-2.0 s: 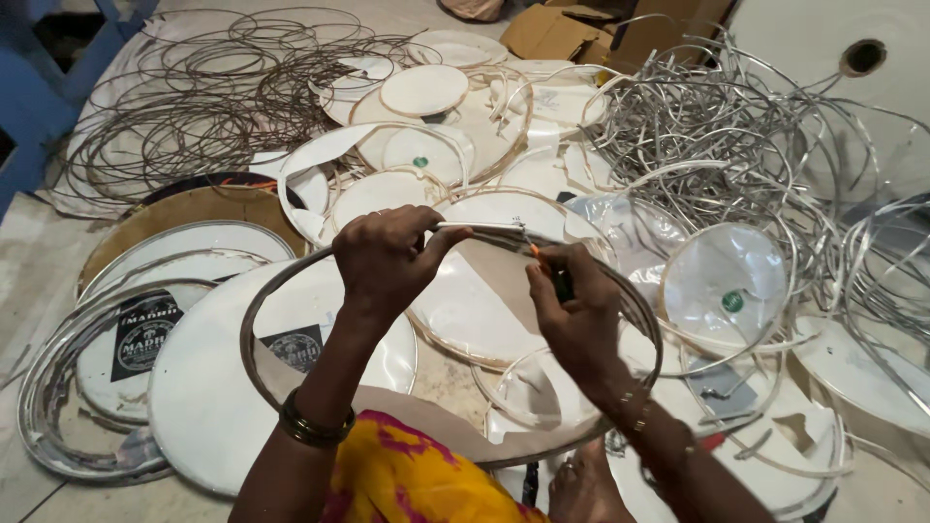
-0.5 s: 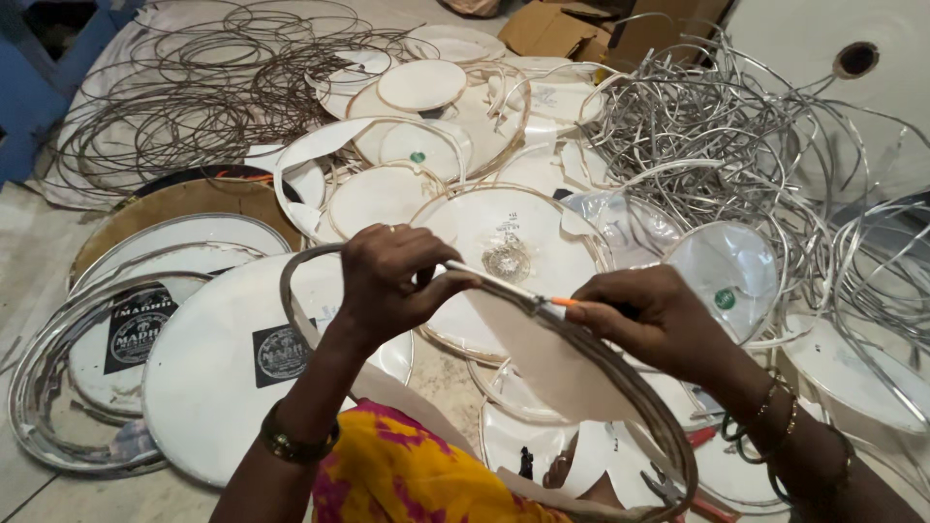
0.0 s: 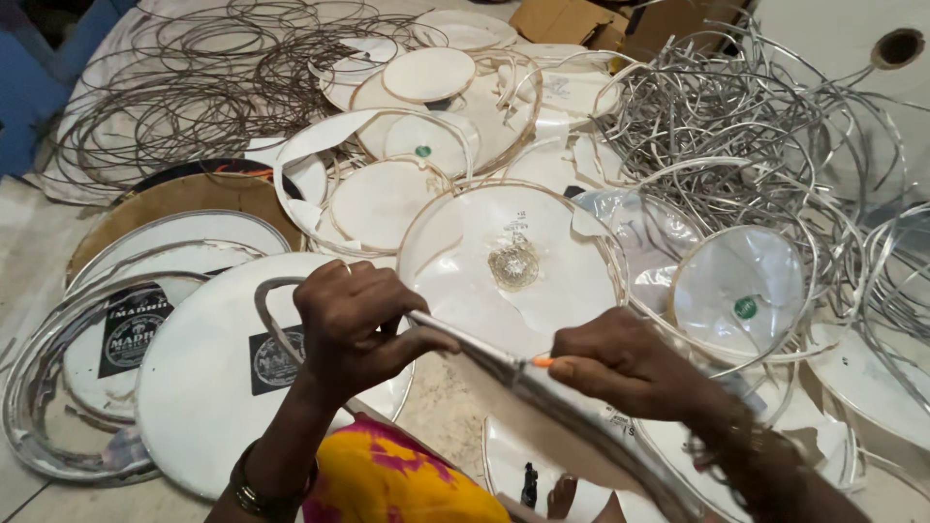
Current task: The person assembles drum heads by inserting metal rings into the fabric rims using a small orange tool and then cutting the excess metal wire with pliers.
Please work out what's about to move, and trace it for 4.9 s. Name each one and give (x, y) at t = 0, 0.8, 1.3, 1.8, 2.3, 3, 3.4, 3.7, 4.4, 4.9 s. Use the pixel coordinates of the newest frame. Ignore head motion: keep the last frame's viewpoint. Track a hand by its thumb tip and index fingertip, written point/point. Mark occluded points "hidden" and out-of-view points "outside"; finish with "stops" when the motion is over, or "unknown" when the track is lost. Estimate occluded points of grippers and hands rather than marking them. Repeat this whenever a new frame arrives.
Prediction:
metal drum head hoop with torn skin: (472, 407) (487, 398) (464, 359) (466, 349) (463, 348) (435, 350) (441, 349) (485, 244) (557, 265) (602, 303)
small orange and green screwdriver: (567, 365) (606, 309) (564, 268) (543, 252) (555, 252) (524, 256) (518, 256) (558, 160) (609, 350) hidden
left hand: (463, 350)/(416, 316) (492, 286)/(436, 277) (487, 228)/(427, 242) (471, 217)/(416, 231) (485, 218)/(428, 234) (485, 221)/(428, 245) (475, 223)/(431, 239) (469, 182)/(445, 167) (532, 407)/(538, 375) (673, 323)/(715, 255)
right hand: (558, 369)/(588, 386) (591, 322)/(607, 321) (553, 264)/(570, 273) (540, 248)/(548, 257) (558, 249)/(551, 275) (531, 258)/(511, 278) (523, 250)/(499, 271) (559, 164)/(534, 181) (605, 360)/(593, 348) (604, 420)/(586, 406)

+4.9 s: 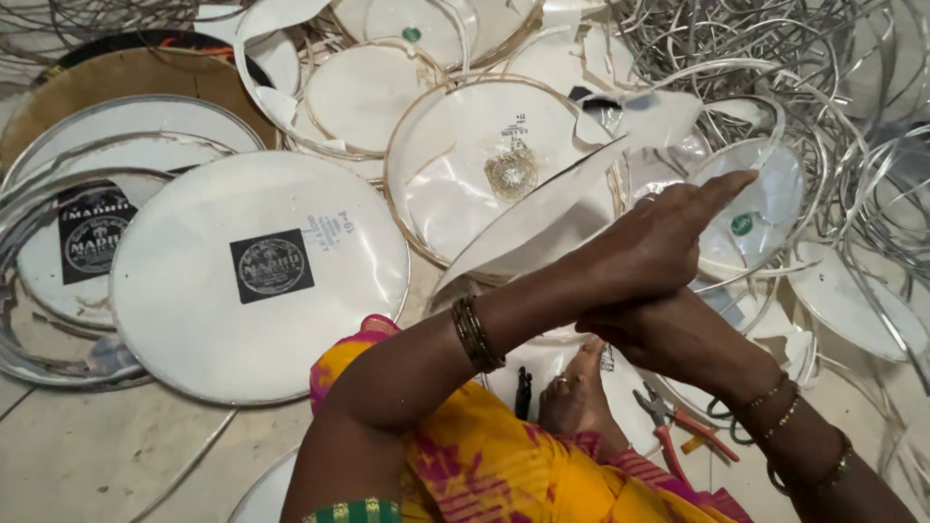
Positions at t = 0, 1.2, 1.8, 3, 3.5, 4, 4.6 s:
metal drum head hoop with torn skin: (610, 218) (508, 171) (497, 170) (487, 164) (461, 150) (463, 142) (469, 142)
small orange and green screwdriver: hidden (583, 305) (556, 287) (541, 292) (519, 292) (505, 279) (499, 277)
left hand: (684, 243)/(744, 170) (576, 180)/(541, 93) (567, 170)/(526, 88) (557, 148)/(509, 69) (522, 136)/(476, 72) (509, 105)/(469, 53) (512, 120)/(480, 68)
right hand: (599, 337)/(580, 323) (582, 315)/(591, 268) (554, 296)/(563, 256) (534, 296)/(542, 266) (513, 276)/(529, 251) (508, 259)/(522, 243) (504, 214)/(509, 211)

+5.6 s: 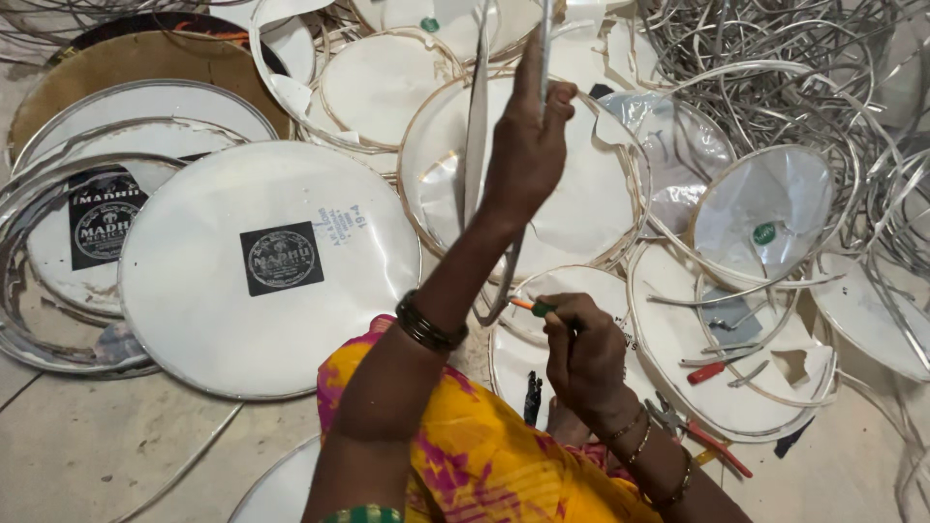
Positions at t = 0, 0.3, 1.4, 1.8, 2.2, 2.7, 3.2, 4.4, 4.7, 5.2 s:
metal drum head hoop with torn skin: (511, 134) (504, 134) (482, 114) (459, 159) (491, 159) (468, 159) (473, 144) (438, 157) (431, 156) (448, 156)
small orange and green screwdriver: (541, 308) (530, 272) (535, 289) (746, 364) (759, 429) (772, 494) stops
red-handled pliers: (686, 429) (686, 429) (686, 429) (686, 429) (686, 429) (683, 428) (681, 429) (523, 309) (506, 226) (505, 300)
left hand: (564, 93)/(533, 33) (549, 99)/(519, 43) (516, 83)/(475, 23) (457, 113)/(418, 59) (459, 119)/(478, 102) (470, 93)/(427, 52) (475, 94)/(439, 41) (432, 131)/(391, 83) (428, 141)/(386, 94) (472, 141)/(409, 87)
right hand: (552, 307)/(566, 302) (540, 249)/(544, 249) (541, 296)/(547, 293) (738, 356)/(752, 358) (803, 473)/(818, 469) (658, 472)/(671, 451) (659, 434)/(661, 445) (545, 376)/(504, 382) (535, 365)/(519, 384) (498, 396)/(471, 392)

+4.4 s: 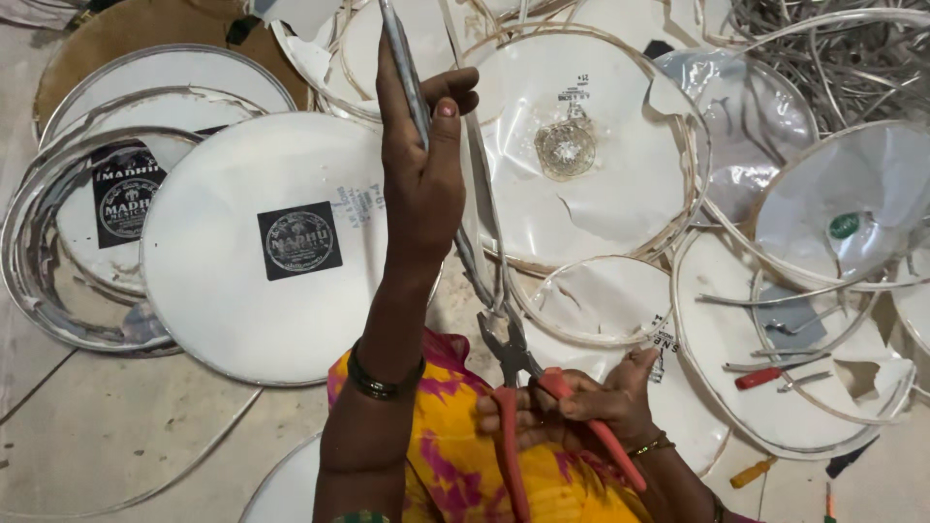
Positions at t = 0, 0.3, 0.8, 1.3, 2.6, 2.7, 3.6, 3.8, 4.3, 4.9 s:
metal drum head hoop with torn skin: (450, 138) (441, 138) (462, 138) (481, 122) (538, 98) (545, 95) (541, 92) (538, 90) (513, 86) (522, 90)
red-handled pliers: (526, 385) (505, 335) (507, 367) (526, 410) (553, 383) (562, 382) (548, 413) (543, 409) (526, 407) (532, 406)
left hand: (443, 105)/(391, 44) (437, 118)/(385, 60) (492, 117)/(410, 50) (485, 158)/(437, 77) (552, 92)/outside (558, 81)/outside (526, 99)/outside (521, 95)/outside (492, 79)/outside (508, 94)/outside
right hand: (573, 389)/(527, 386) (561, 381)/(542, 398) (518, 406)/(489, 396) (513, 420)/(473, 380) (529, 369)/(504, 354) (533, 369)/(509, 347) (511, 394)/(470, 333) (510, 392)/(469, 332) (501, 393)/(455, 336) (506, 376)/(458, 338)

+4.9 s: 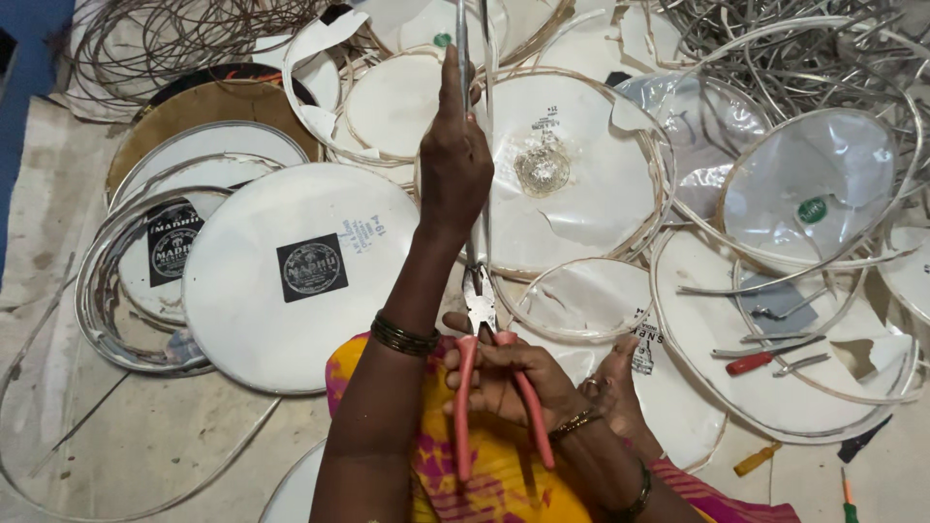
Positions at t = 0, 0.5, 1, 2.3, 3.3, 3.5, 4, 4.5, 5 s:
metal drum head hoop with torn skin: (475, 116) (490, 110) (525, 102) (474, 128) (459, 134) (462, 136) (478, 106) (439, 129) (416, 145)
red-handled pliers: (485, 341) (515, 339) (543, 334) (508, 337) (486, 349) (489, 348) (515, 322) (491, 365) (453, 375)
left hand: (468, 121)/(442, 49) (488, 107)/(460, 35) (541, 96)/(522, 23) (484, 114)/(439, 57) (452, 121)/(412, 63) (458, 119)/(416, 62) (476, 77)/(440, 18) (404, 71)/(353, 25) (376, 122)/(343, 85)
right hand: (488, 350)/(448, 325) (511, 349)/(494, 336) (540, 350)/(519, 330) (508, 339)/(481, 332) (489, 373)/(452, 331) (490, 363)/(456, 338) (511, 333)/(485, 317) (488, 380)/(459, 358) (454, 401)/(425, 354)

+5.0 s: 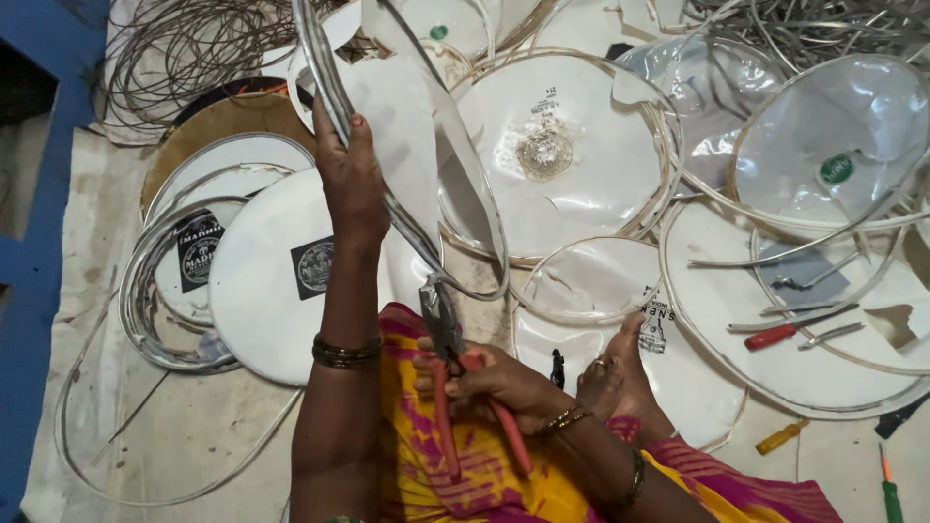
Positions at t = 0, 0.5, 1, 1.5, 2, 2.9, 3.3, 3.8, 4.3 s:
metal drum head hoop with torn skin: (404, 138) (411, 141) (448, 100) (443, 114) (412, 125) (489, 102) (553, 103) (540, 89) (530, 89)
red-handled pliers: (453, 363) (466, 352) (499, 304) (494, 359) (467, 350) (523, 322) (575, 319) (600, 326) (546, 333)
left hand: (360, 119)/(327, 85) (384, 128)/(322, 100) (445, 83)/(395, 35) (391, 62)/(357, 17) (373, 132)/(337, 103) (481, 101)/(448, 52) (564, 51)/outside (563, 6)/outside (543, 19)/outside
right hand: (453, 389)/(427, 344) (456, 360)/(432, 339) (489, 303)/(471, 301) (481, 370)/(460, 355) (451, 366)/(436, 346) (510, 320)/(492, 318) (567, 323)/(546, 314) (605, 336)/(558, 311) (530, 355)/(510, 304)

